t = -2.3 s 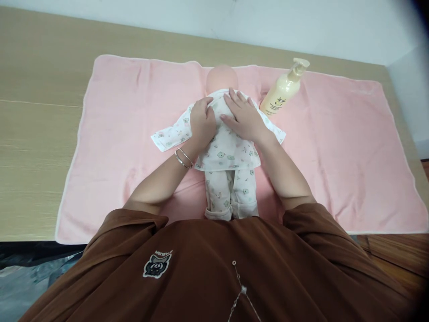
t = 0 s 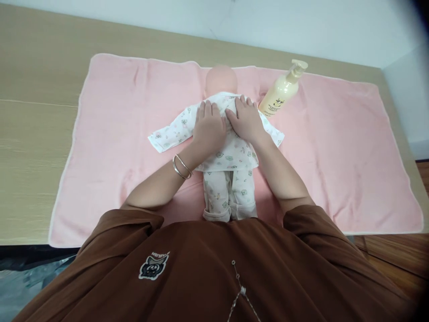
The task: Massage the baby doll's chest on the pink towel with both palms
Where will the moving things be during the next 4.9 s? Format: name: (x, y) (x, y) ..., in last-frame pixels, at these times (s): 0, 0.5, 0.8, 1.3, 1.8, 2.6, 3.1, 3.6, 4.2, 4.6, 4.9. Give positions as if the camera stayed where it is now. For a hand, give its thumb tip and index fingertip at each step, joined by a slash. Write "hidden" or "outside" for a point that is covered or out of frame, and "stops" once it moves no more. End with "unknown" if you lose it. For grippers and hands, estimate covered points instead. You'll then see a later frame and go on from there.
left hand: (230, 116)/(221, 106) (230, 123)/(218, 109) (226, 106)/(216, 103) (226, 114)/(217, 102) (226, 109)/(219, 99) (226, 109)/(217, 101) (223, 113)/(215, 102) (229, 114)/(219, 105) (226, 111)/(218, 106) (231, 117)/(219, 104) (220, 106)/(213, 106)
right hand: (228, 110)/(234, 101) (227, 108)/(232, 100) (229, 111)/(231, 124) (228, 113)/(232, 103) (228, 108)/(233, 98) (227, 109)/(231, 110) (227, 105)/(231, 101) stops

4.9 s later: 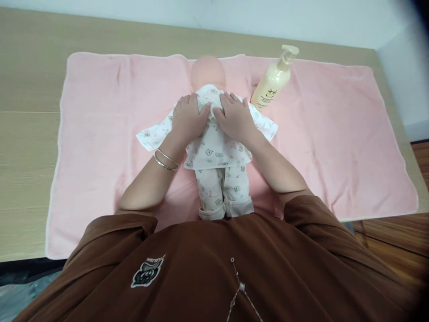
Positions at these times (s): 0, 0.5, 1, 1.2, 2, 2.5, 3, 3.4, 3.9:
left hand: (209, 101)/(203, 102) (192, 90)/(182, 82) (186, 93)/(182, 77) (191, 89)/(189, 75) (237, 113)/(250, 92) (256, 27)/(272, 37) (250, 50)/(264, 73) (190, 76)/(229, 60) (194, 105)/(213, 62)
right hand: (217, 107)/(218, 97) (210, 111)/(205, 94) (213, 113)/(206, 92) (212, 115)/(206, 96) (303, 69)/(311, 27) (298, 32)/(277, 41) (291, 46)/(280, 43) (289, 52)/(279, 44) (283, 68)/(289, 38)

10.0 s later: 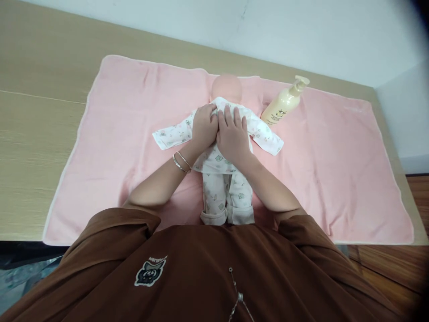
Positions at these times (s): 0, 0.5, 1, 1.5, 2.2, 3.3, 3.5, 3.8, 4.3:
left hand: (213, 116)/(220, 112) (219, 111)/(221, 113) (221, 112)/(219, 110) (227, 116)/(220, 110) (227, 113)/(221, 108) (223, 116)/(221, 113) (225, 119)/(222, 113) (224, 116)/(219, 111) (225, 114)/(219, 111)
right hand: (222, 127)/(222, 110) (226, 130)/(221, 110) (231, 123)/(236, 111) (233, 119)/(235, 117) (230, 117)/(234, 124) (230, 117)/(232, 116) (230, 115)/(235, 114) (230, 117)/(231, 114) (230, 119)/(230, 111)

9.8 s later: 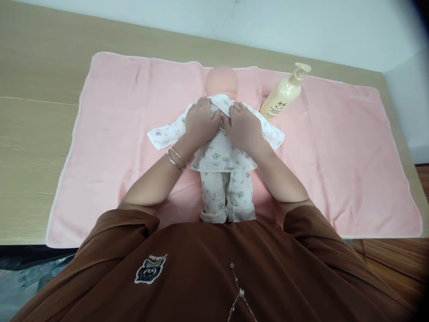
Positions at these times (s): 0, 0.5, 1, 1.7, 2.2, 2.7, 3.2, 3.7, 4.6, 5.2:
left hand: (218, 108)/(215, 103) (224, 118)/(216, 104) (227, 118)/(219, 105) (220, 108)/(216, 104) (218, 111)/(214, 102) (222, 117)/(219, 105) stops
right hand: (226, 115)/(229, 108) (228, 110)/(234, 102) (230, 107)/(230, 107) (227, 110)/(230, 106) (226, 112)/(230, 104) (228, 110)/(229, 106) (228, 107)/(232, 102) (229, 109)/(231, 104) (227, 112)/(230, 111) (228, 108)/(231, 108)

